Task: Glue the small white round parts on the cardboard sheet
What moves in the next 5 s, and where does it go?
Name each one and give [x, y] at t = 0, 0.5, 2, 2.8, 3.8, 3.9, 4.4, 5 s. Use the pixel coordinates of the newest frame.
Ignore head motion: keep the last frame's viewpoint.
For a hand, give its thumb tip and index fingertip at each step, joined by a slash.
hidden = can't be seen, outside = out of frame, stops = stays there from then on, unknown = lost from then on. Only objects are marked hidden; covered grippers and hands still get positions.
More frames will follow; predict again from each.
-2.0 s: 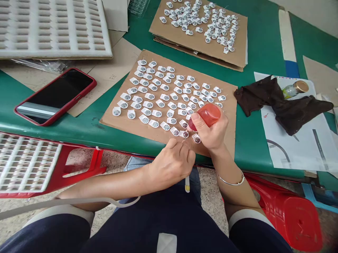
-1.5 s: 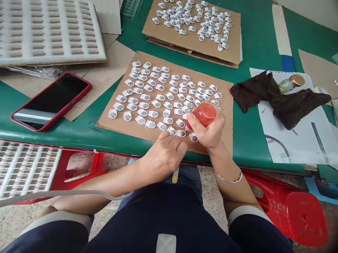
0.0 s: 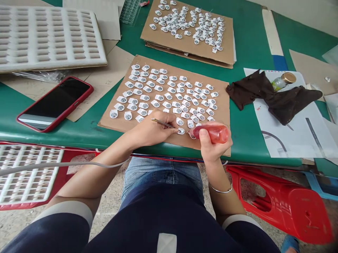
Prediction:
red squeeze bottle of glue: [211, 134] [210, 133] [210, 134] [207, 134] [213, 116] [213, 116] [202, 116] [190, 117]
thin metal tweezers with yellow end: [165, 124] [165, 124] [165, 123] [164, 122] [152, 142] [152, 142] [160, 152] [169, 161]
left hand: [177, 129]/[179, 132] [176, 130]/[179, 132] [176, 129]/[178, 131] [176, 129]/[177, 131] [165, 137]/[167, 137] [165, 137]/[167, 136] [166, 142]/[167, 146] [171, 147]/[168, 153]
right hand: [200, 129]/[207, 127] [199, 130]/[207, 127] [200, 131]/[205, 128] [197, 132]/[202, 128] [205, 113]/[205, 108] [206, 113]/[206, 109] [191, 114]/[196, 110] [177, 118]/[184, 114]

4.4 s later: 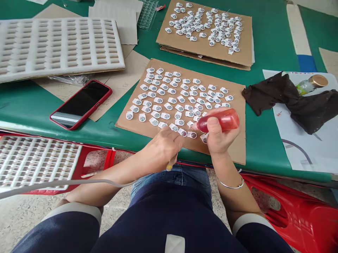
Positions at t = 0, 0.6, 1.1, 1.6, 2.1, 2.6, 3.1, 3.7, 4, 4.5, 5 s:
red squeeze bottle of glue: [219, 122] [205, 122] [205, 122] [206, 121] [204, 122] [207, 120] [209, 121] [209, 126] [216, 129] [213, 129] [211, 131]
thin metal tweezers with yellow end: [173, 155] [181, 165] [181, 165] [181, 165] [181, 165] [180, 165] [179, 164] [175, 152] [168, 144] [167, 145] [164, 139]
left hand: [179, 146]/[180, 150] [184, 151]/[180, 157] [183, 150]/[181, 157] [183, 150]/[181, 157] [182, 149]/[181, 157] [182, 149]/[181, 156] [183, 150]/[180, 155] [177, 145]/[179, 148] [176, 139]/[177, 144] [176, 140]/[179, 143] [177, 137]/[178, 139]
right hand: [208, 119]/[212, 115] [191, 123]/[199, 118] [191, 122]/[198, 117] [192, 121]/[199, 118] [191, 121]/[198, 119] [194, 118]/[199, 117] [195, 119]/[205, 116] [194, 126]/[203, 121] [202, 127]/[210, 124] [199, 127]/[206, 124] [198, 129]/[205, 126]

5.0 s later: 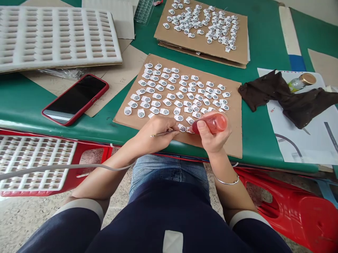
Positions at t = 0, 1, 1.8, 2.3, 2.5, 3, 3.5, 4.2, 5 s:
red squeeze bottle of glue: [211, 124] [209, 125] [205, 125] [263, 91] [235, 80] [219, 97] [210, 99] [205, 99] [190, 105]
thin metal tweezers with yellow end: [164, 134] [162, 131] [161, 130] [145, 114] [137, 128] [156, 140] [158, 141] [159, 140] [170, 152]
left hand: [176, 132]/[178, 134] [175, 131]/[177, 133] [176, 130]/[177, 133] [165, 119]/[163, 118] [159, 123]/[158, 122] [168, 133]/[169, 132] [169, 132]/[170, 131] [169, 131]/[170, 131] [171, 138]/[171, 143]
right hand: [197, 122]/[204, 119] [195, 124]/[203, 118] [191, 125]/[200, 119] [266, 78]/[255, 76] [235, 71]/[229, 74] [215, 88]/[208, 91] [204, 93]/[202, 91] [197, 96]/[197, 96] [177, 107]/[184, 102]

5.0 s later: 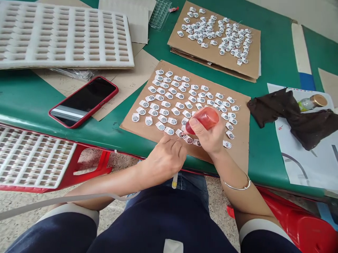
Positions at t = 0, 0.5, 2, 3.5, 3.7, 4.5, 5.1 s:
red squeeze bottle of glue: [203, 120] [200, 120] [203, 118] [227, 146] [219, 145] [212, 141] [212, 142]
thin metal tweezers with yellow end: [177, 166] [177, 166] [176, 165] [163, 122] stops
left hand: [179, 150]/[179, 156] [180, 150]/[179, 156] [179, 150]/[178, 155] [176, 132]/[177, 133] stops
right hand: [189, 121]/[196, 116] [187, 120]/[194, 117] [191, 117]/[196, 115] [219, 143]/[232, 131] [208, 143]/[215, 137] [201, 138]/[207, 135] [200, 139]/[206, 136]

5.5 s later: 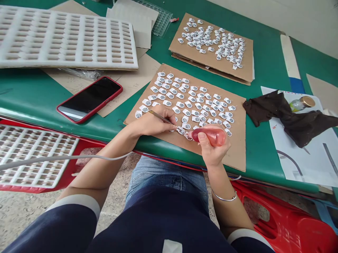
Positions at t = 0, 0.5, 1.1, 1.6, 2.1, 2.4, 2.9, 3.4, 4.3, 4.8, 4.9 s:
red squeeze bottle of glue: [210, 136] [209, 136] [207, 136] [213, 134] [242, 98] [231, 105] [226, 106] [209, 110] [207, 110] [210, 109] [210, 109]
thin metal tweezers with yellow end: [163, 118] [163, 119] [163, 118] [162, 118] [166, 126] [169, 130] [171, 134] [175, 149] stops
left hand: [178, 128]/[177, 128] [177, 129]/[176, 129] [176, 129]/[176, 129] [177, 129]/[176, 128] [185, 124]/[184, 125] [183, 127]/[184, 129] [183, 128]/[183, 131] [185, 137]/[180, 141] stops
right hand: [198, 134]/[204, 131] [198, 134]/[204, 131] [197, 134]/[202, 130] [207, 132]/[210, 127] [230, 94]/[232, 92] [221, 101]/[223, 101] [218, 103]/[219, 101] [196, 111]/[200, 109] [195, 111]/[199, 108] [197, 110]/[201, 108] [197, 110]/[203, 108]

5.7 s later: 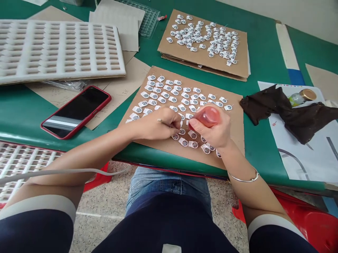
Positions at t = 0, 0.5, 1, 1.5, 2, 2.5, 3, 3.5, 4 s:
red squeeze bottle of glue: [205, 118] [209, 140] [205, 138] [206, 138] [208, 137] [209, 137] stops
thin metal tweezers with yellow end: [169, 124] [166, 115] stops
right hand: [191, 123]/[199, 116] [195, 138]/[204, 131] [193, 137]/[201, 129] [194, 136]/[201, 130] [198, 134]/[204, 131] [198, 134]/[204, 130] stops

